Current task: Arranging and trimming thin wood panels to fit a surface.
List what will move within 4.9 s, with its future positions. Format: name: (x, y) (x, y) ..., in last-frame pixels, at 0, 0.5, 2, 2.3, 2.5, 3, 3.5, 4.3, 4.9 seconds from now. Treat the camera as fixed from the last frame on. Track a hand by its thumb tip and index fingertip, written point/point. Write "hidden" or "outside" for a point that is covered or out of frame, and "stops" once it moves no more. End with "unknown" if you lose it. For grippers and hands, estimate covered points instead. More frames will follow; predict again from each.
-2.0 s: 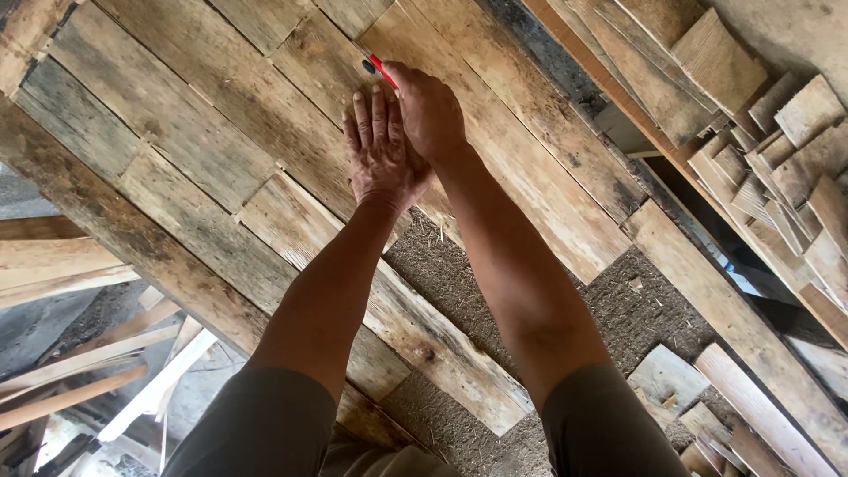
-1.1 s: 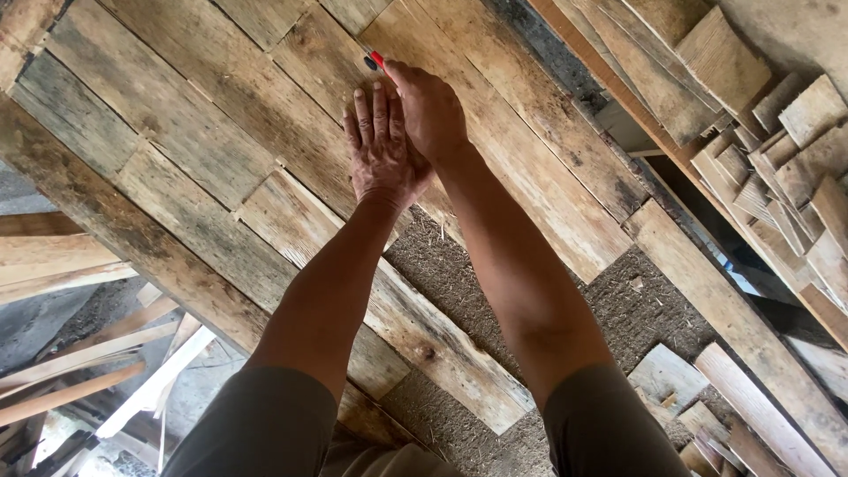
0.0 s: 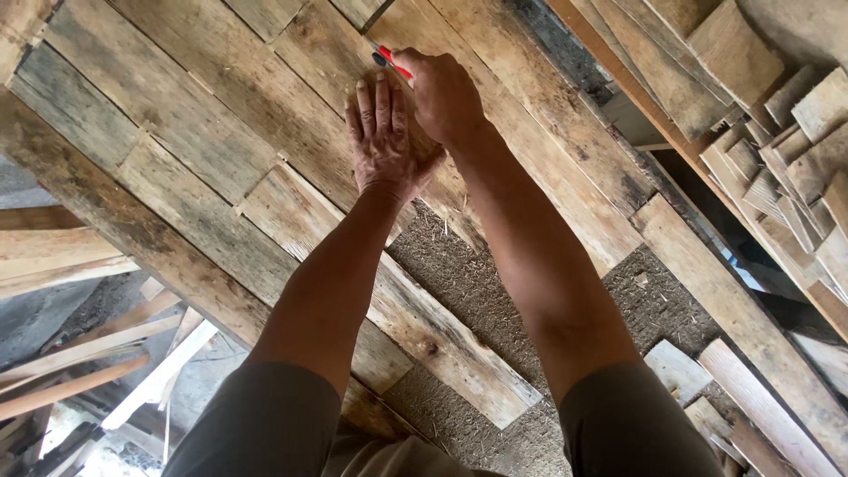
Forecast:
red utility knife: (395, 65) (388, 65) (406, 80) (421, 93) (422, 91) (422, 91) (423, 96) (428, 98) (436, 110)
left hand: (448, 146)/(390, 80) (447, 139)/(398, 80) (441, 148)/(408, 85) (442, 144)/(407, 85) (442, 143)/(407, 82) (444, 150)/(419, 92) (446, 147)/(419, 88) (414, 128)/(376, 41) (406, 121)/(392, 58)
right hand: (415, 83)/(391, 52) (404, 78)/(385, 54) (422, 86)/(405, 74) (445, 114)/(422, 87) (447, 112)/(424, 87) (444, 111)/(424, 84) (450, 119)/(425, 90) (452, 129)/(429, 90) (457, 144)/(437, 101)

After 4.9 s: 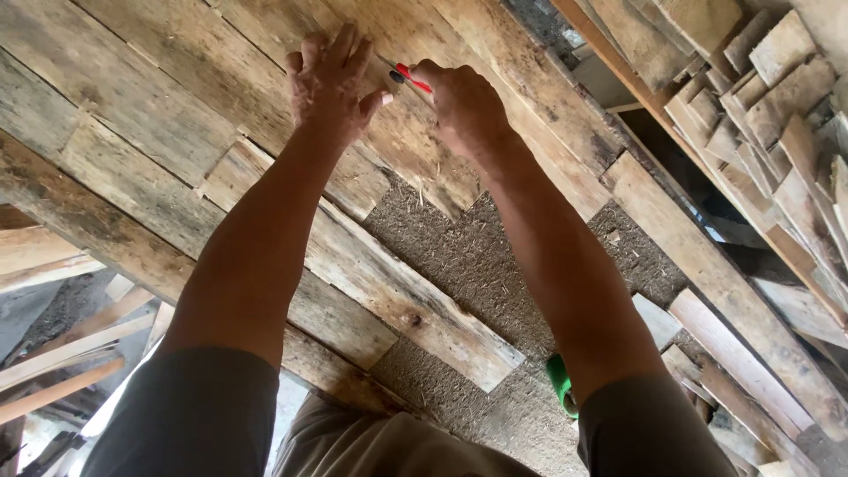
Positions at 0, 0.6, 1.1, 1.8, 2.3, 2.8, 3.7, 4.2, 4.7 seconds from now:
red utility knife: (413, 81) (432, 101) (458, 124) (472, 148) (485, 162) (502, 180) (527, 198) (530, 202) (544, 215)
left hand: (384, 96)/(364, 31) (381, 96)/(360, 29) (381, 96)/(358, 29) (378, 99)/(354, 32) (379, 96)/(354, 27) (375, 94)/(353, 28) (380, 90)/(357, 24) (373, 86)/(352, 23) (370, 85)/(350, 20)
right hand: (437, 115)/(413, 71) (453, 131)/(432, 94) (478, 156)/(457, 117) (497, 171)/(474, 142) (514, 191)/(487, 157) (525, 205)/(503, 175) (547, 219)/(525, 194) (554, 224)/(533, 199) (564, 240)/(546, 216)

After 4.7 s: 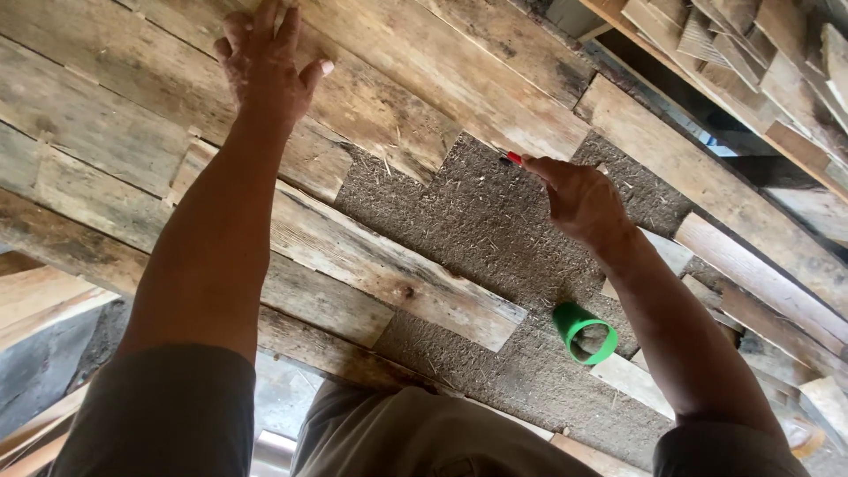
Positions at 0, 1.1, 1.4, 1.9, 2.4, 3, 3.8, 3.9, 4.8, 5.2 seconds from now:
red utility knife: (522, 162) (555, 175) (556, 178) (568, 182) (604, 203) (612, 231) hidden hidden (621, 266) (621, 266)
thin light tan wood panel: (425, 52) (425, 52) (425, 52) (425, 52) (425, 52) (425, 52) (387, 13) (386, 16) (487, 42) (546, 133)
left hand: (324, 66)/(289, 2) (322, 63)/(284, 0) (318, 70)/(280, 7) (319, 63)/outside (321, 63)/outside (317, 51)/outside (344, 56)/(274, 6) (342, 58)/(275, 10) (342, 55)/(287, 15) (381, 93)/(385, 95)
right hand: (547, 183)/(525, 162) (584, 191)/(562, 179) (582, 197)/(560, 181) (595, 204)/(572, 183) (628, 224)/(608, 203) (605, 206)/(618, 200) (528, 138)/(579, 71) (527, 139)/(572, 72) (659, 145)/(660, 146) (652, 305)/(649, 304)

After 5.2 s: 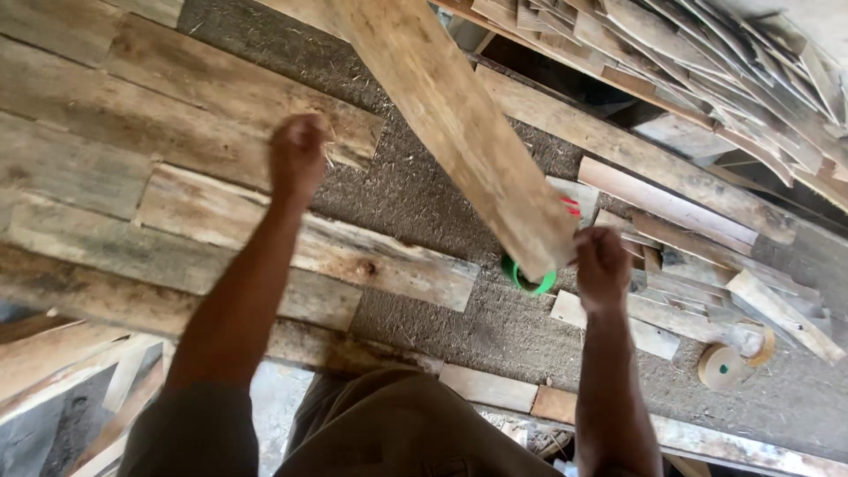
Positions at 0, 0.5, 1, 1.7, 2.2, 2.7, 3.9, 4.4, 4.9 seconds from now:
thin light tan wood panel: (450, 113) (513, 284) outside outside (613, 476) (619, 468) (690, 452) outside outside
left hand: (320, 115)/(325, 118) (461, 265)/(460, 262) (574, 353)/(575, 346) (555, 335)/(556, 329) (543, 342)/(557, 334) (509, 343)/(506, 341) outside (487, 383)/(491, 357) (394, 373)/(400, 372)
right hand: (580, 239)/(577, 238) (548, 374)/(543, 369) (606, 382)/(636, 342) (583, 397)/(601, 365) (565, 404)/(571, 364) (576, 385)/(603, 356) (662, 314)/(710, 295) (569, 397)/(599, 365) (511, 403)/(511, 360)

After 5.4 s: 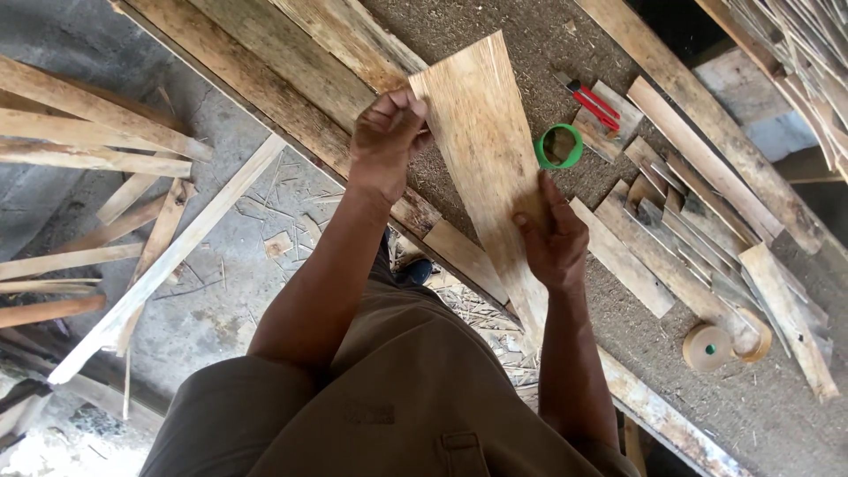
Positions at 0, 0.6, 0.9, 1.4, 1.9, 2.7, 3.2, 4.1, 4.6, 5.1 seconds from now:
thin light tan wood panel: (496, 186) (456, 120) (435, 110) (431, 138) (445, 160) (445, 166) (473, 68) (401, 137) (431, 167) (477, 216)
left hand: (421, 100)/(420, 99) (397, 89)/(399, 91) (378, 107)/(384, 103) (324, 91)/(328, 87) (351, 96)/(352, 95) (357, 96)/(359, 99) (438, 177)/(441, 171) (285, 112)/(285, 97) (318, 137)/(320, 132) (391, 171)/(390, 172)
right hand: (520, 215)/(547, 174) (474, 145)/(494, 99) (458, 132)/(473, 79) (462, 164)/(473, 115) (466, 179)/(474, 131) (464, 184)/(473, 136) (478, 56)/(494, 41) (437, 172)/(443, 133) (462, 203)/(485, 175) (500, 223)/(503, 198)

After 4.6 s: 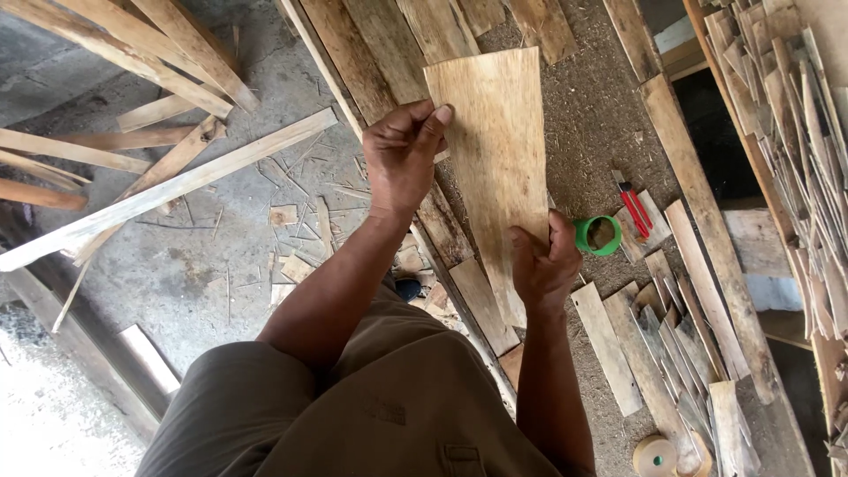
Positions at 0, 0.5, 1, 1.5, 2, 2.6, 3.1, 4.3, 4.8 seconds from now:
red utility knife: (633, 208) (633, 208) (633, 208) (633, 208) (628, 173) (658, 147) (469, 141) (470, 141) (472, 150)
thin light tan wood panel: (504, 186) (496, 247) (511, 255) (496, 236) stops
left hand: (442, 112)/(442, 108) (445, 173)/(443, 173) (480, 180)/(484, 172) (478, 178)/(481, 164) (480, 236)/(473, 177) (479, 233)/(467, 178) stops
right hand: (513, 228)/(546, 214) (518, 262)/(528, 242) (531, 250)/(539, 246) (602, 210)/(600, 213) (623, 202)/(636, 176) (655, 179)/(666, 168) (471, 170)/(478, 131) (477, 167)/(477, 126) (478, 177)/(478, 136)

